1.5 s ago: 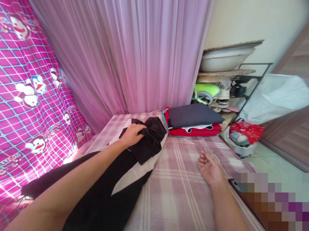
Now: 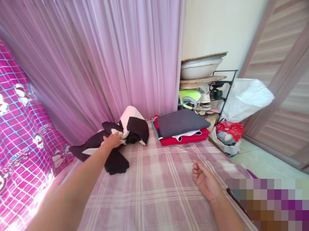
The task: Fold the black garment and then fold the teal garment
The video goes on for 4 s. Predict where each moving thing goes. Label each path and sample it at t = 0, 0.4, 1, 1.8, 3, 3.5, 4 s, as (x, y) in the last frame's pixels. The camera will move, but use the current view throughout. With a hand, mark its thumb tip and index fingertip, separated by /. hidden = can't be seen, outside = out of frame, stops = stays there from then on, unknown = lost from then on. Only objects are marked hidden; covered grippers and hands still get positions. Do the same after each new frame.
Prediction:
black garment with cream panels: hidden (113, 145) (114, 170) stops
dark grey track pants: (182, 122) (182, 122) (181, 122) (100, 180) (135, 139) (121, 136) (123, 136)

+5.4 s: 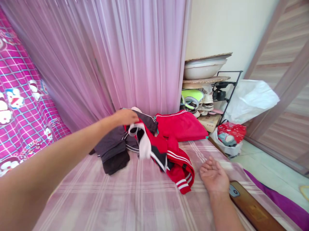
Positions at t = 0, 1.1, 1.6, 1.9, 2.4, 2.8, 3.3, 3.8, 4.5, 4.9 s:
red and black track jacket: (162, 153) (125, 130) (128, 141) stops
red and black track jacket: (182, 126) (182, 126) (182, 126) (182, 126) (159, 121) (147, 173) (118, 110) (116, 121) stops
red and black track jacket: hidden hidden hidden hidden (179, 128) (179, 128) (179, 128) (179, 128) (182, 121) (176, 181)
left hand: (137, 121)/(134, 121) (124, 135)/(121, 128) (166, 132)/(167, 130) (170, 133)/(169, 133) (132, 91)/(130, 91) (145, 137)/(140, 138) (84, 90)/(79, 100) (158, 130)/(157, 130) (153, 114)/(151, 115) (161, 168)/(155, 172)
right hand: (214, 161)/(210, 158) (206, 159)/(204, 157) (204, 158)/(202, 157) (204, 158)/(202, 156) (208, 159)/(206, 157) (207, 160)/(205, 157) (205, 159)/(203, 157) (203, 158)/(202, 156) (210, 159)/(207, 157) (213, 160)/(210, 157)

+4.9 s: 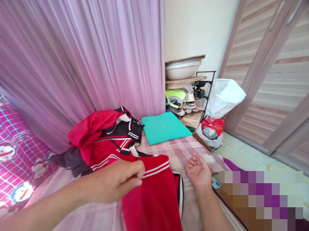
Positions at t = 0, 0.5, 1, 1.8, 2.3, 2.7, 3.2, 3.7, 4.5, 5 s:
red and black track jacket: (151, 191) (103, 87) (78, 140) stops
teal garment: (165, 128) (165, 128) (165, 128) (165, 126) (158, 164) (161, 168) (151, 144) (115, 115) (105, 124) (105, 124)
left hand: (143, 175)/(137, 180) (62, 80)/(65, 86) (106, 129)/(107, 125) (154, 134)/(154, 135) (122, 181)/(119, 181) (151, 166)/(150, 159) (134, 114)/(133, 116) (73, 125)/(72, 129) (117, 137)/(114, 129) (114, 146)/(108, 138)
right hand: (198, 156)/(195, 154) (193, 156)/(191, 154) (191, 155)/(189, 153) (191, 155)/(189, 153) (206, 156)/(203, 154) (201, 156)/(199, 154) (202, 157)/(199, 154) (199, 155)/(197, 154) (196, 156)/(194, 154) (187, 157)/(186, 155)

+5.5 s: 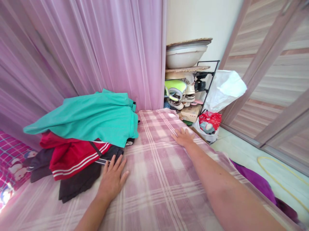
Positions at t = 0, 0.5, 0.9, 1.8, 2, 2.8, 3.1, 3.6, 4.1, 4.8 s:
teal garment: (92, 119) (92, 119) (92, 119) (92, 119) (92, 119) (92, 119) (92, 119) (92, 119) (92, 119) (97, 135)
left hand: (126, 171)/(126, 159) (127, 167)/(127, 158) (89, 210)/(93, 192) (81, 227)/(79, 206) (83, 228)/(80, 207) outside outside outside/(40, 230) (115, 154)/(115, 140) (112, 164)/(116, 159)
right hand: (171, 133)/(174, 128) (166, 140)/(169, 134) (172, 187)/(172, 173) (195, 165)/(196, 156) (200, 165)/(199, 157) (189, 173)/(187, 162) (191, 173)/(189, 162) (180, 166)/(180, 156) stops

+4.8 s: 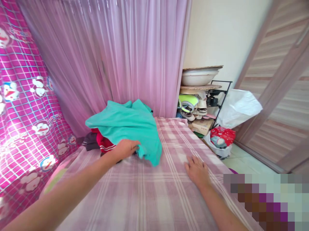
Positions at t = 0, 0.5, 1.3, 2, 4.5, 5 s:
teal garment: (129, 127) (134, 135) (143, 150) (142, 173) (139, 159) (134, 153)
right hand: (187, 164)/(188, 158) (156, 187)/(154, 170) (203, 145)/(199, 147) (185, 156)/(183, 156) (200, 193)/(214, 210) (207, 157)/(207, 161)

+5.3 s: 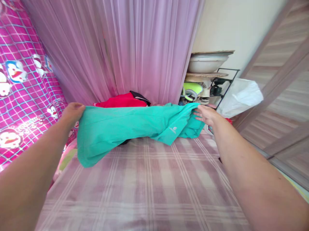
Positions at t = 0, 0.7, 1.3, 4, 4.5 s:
teal garment: (140, 125) (139, 130) (143, 135) (152, 160) (151, 160)
left hand: (85, 106)/(82, 107) (116, 150)/(116, 147) (102, 129)/(102, 127) (105, 146)/(103, 151) (117, 120)/(117, 115)
right hand: (197, 106)/(194, 107) (170, 137)/(171, 141) (183, 123)/(182, 123) (189, 142)/(194, 146) (179, 124)/(182, 121)

